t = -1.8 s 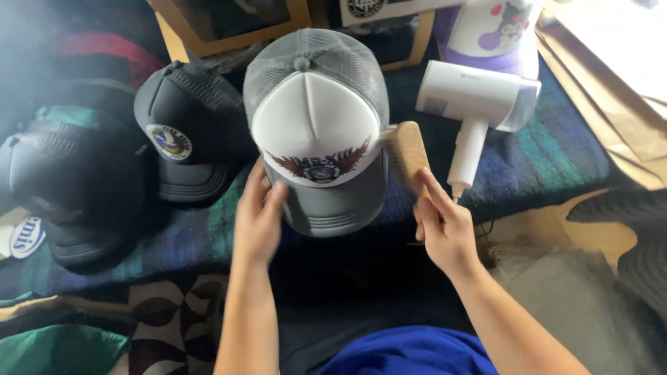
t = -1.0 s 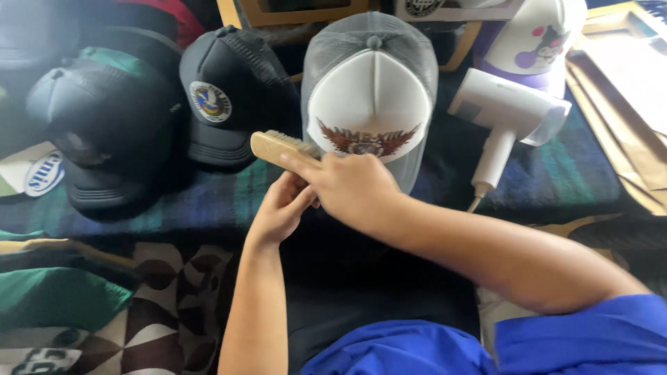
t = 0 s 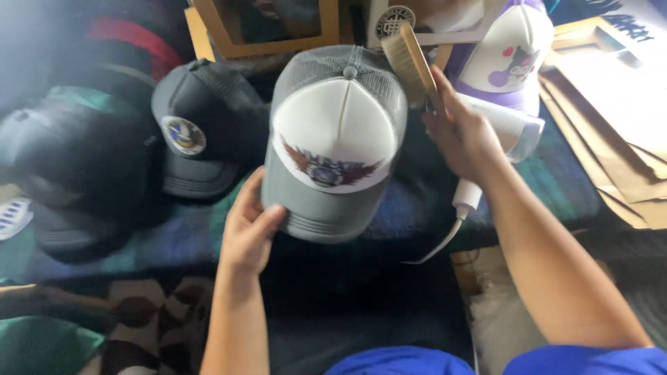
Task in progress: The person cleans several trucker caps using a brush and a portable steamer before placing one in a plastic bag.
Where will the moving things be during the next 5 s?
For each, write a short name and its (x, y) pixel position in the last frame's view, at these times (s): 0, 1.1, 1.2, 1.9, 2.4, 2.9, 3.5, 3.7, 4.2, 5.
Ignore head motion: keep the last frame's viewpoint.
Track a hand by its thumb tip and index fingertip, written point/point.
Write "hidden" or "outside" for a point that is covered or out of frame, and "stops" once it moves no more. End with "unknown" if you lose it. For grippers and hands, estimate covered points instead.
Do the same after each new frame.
grey and white trucker cap with winged logo: (336, 141) (325, 122) (324, 121) (324, 115) (321, 111) (322, 113) (323, 118) (321, 115) (324, 119) (341, 135)
wooden brush: (413, 68) (418, 162) stops
white handheld steamer: (505, 133) (489, 121) (486, 122) (515, 162) (454, 194) (425, 209) (443, 197) (442, 195) (430, 201) (432, 216)
left hand: (283, 204)/(268, 168) (262, 184)/(257, 156) (266, 195)/(258, 160) (257, 175)/(254, 157) (260, 173)/(252, 152) (259, 174)/(252, 154) (266, 181)/(259, 165) (272, 192)/(263, 181) (242, 169)/(254, 166) (287, 207)/(292, 200)
right hand: (433, 105)/(431, 73) (486, 152)/(494, 162) (463, 157)/(493, 157) (467, 205)/(471, 193) (405, 211)/(413, 214) (423, 216)/(427, 219) (414, 226)/(415, 231) (404, 238)/(406, 243) (400, 227)/(412, 200) (397, 240)/(406, 218)

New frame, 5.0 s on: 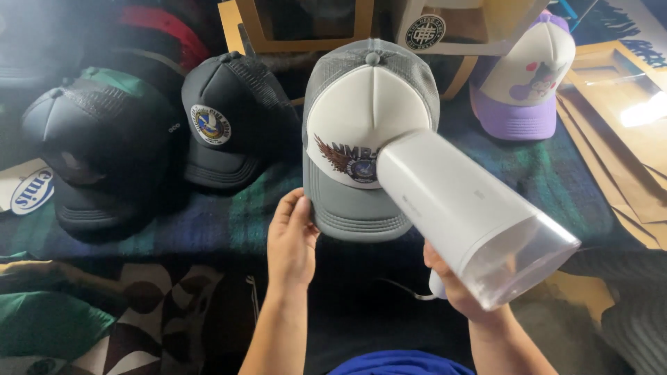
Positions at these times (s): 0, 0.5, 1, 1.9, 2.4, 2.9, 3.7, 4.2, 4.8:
grey and white trucker cap with winged logo: (367, 135) (372, 118) (376, 112) (376, 102) (367, 105) (370, 119) (370, 109) (380, 104) (385, 108)
white handheld steamer: (472, 217) (473, 210) (477, 210) (466, 209) (502, 139) (406, 51) (521, 83) (535, 141) (557, 146)
left hand: (308, 203)/(313, 196) (396, 213)/(396, 203) (335, 171)/(342, 170) (368, 196)/(349, 174) (366, 199)/(342, 169) (354, 188)/(321, 152) (351, 189)/(318, 154) (354, 194)/(339, 165) (321, 149)/(308, 146)
right hand: (425, 241)/(436, 220) (420, 235)/(427, 217) (416, 228)/(420, 211) (401, 213)/(400, 197) (471, 183)/(476, 155) (411, 100)/(403, 89) (503, 137)/(526, 152) (513, 173)/(506, 178) (532, 174)/(529, 161)

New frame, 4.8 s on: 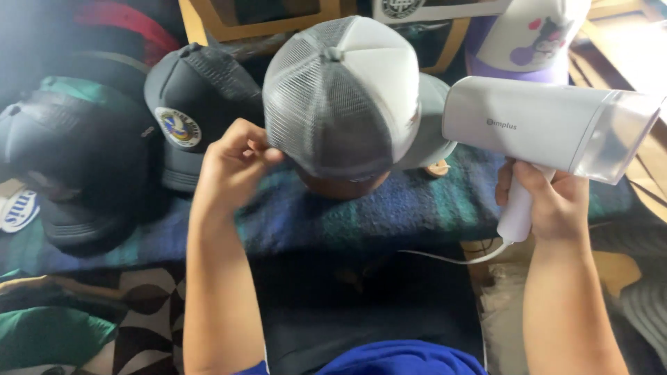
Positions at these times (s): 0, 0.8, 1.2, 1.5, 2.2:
grey and white trucker cap with winged logo: (349, 99) (356, 118) (341, 127) stops
wooden brush: (436, 167) (436, 167) (436, 167) (409, 183) (333, 229)
white handheld steamer: (547, 130) (494, 96) (486, 99) (484, 111) (484, 111)
left hand: (281, 151)/(267, 149) (354, 191)/(352, 206) (277, 174)/(282, 188) (310, 198)/(308, 208) (303, 200)/(318, 179)
right hand: (521, 163)/(520, 145) (497, 113)/(472, 126) (491, 123)/(498, 145) (412, 162)/(411, 141) (375, 252)/(366, 244)

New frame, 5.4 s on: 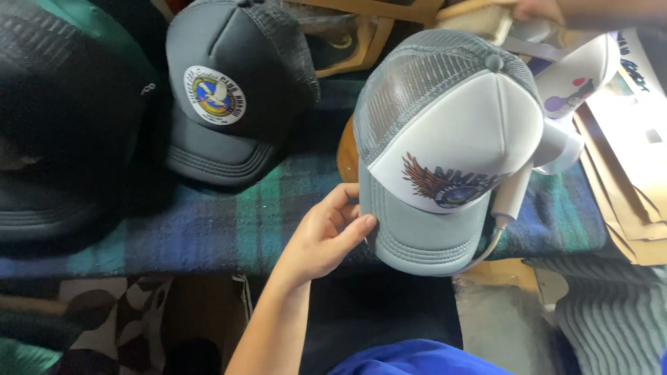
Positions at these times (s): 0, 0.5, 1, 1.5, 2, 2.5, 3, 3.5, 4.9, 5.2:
grey and white trucker cap with winged logo: (446, 151) (443, 154) (444, 152) (446, 151) (441, 152) (430, 142) (423, 139) (478, 135) (442, 153) (439, 62)
wooden brush: (479, 16) (551, 108) (518, 203) outside (501, 72) (498, 162) (492, 154) (474, 202) stops
left hand: (376, 220)/(384, 196) (370, 219)/(377, 198) (373, 219)/(381, 195) (381, 216)/(388, 187) (372, 215)/(376, 194) (367, 209)/(373, 190) (365, 204)/(367, 188) (456, 109)/(408, 42) (373, 101)/(369, 111) outside/(376, 17)
right hand: (593, 34)/(630, 36) (643, 132)/(648, 155) (604, 189)/(595, 193) (529, 126)/(488, 108) (539, 134)/(543, 103) (509, 214)/(502, 178) (482, 172)/(487, 140) (587, 103)/(540, 61) (529, 88)/(517, 96) (494, 18)/(473, 2)

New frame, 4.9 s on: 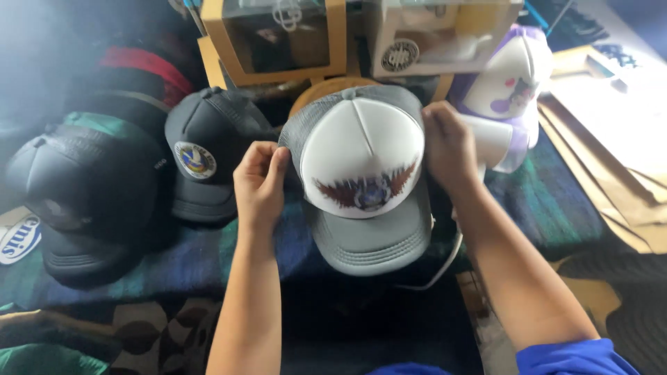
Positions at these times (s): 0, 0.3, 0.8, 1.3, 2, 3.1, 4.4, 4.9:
grey and white trucker cap with winged logo: (360, 175) (350, 106) (354, 156) (350, 178) (349, 185) stops
left hand: (283, 147)/(285, 155) (272, 72)/(277, 91) (280, 119)/(287, 114) (284, 159)/(301, 82) (285, 163)/(311, 93) stops
right hand: (427, 110)/(421, 117) (397, 61)/(381, 54) (403, 100)/(395, 101) (409, 128)/(409, 119) (406, 136)/(368, 86) (403, 136)/(364, 93) (401, 134)/(364, 94) (401, 133)/(365, 101)

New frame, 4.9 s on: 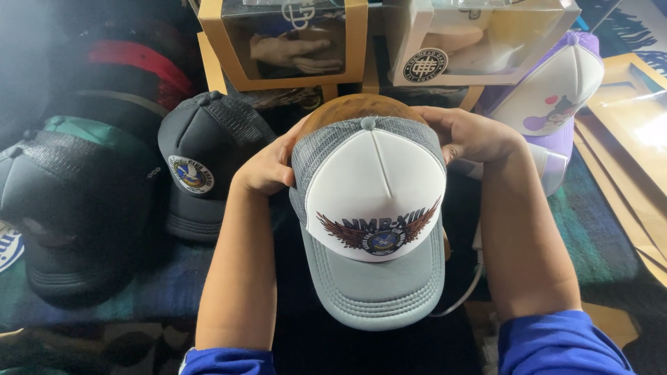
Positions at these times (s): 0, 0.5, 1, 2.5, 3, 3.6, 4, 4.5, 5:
right hand: (436, 162)/(391, 116) (433, 162)/(391, 122) (434, 163)/(394, 128) stops

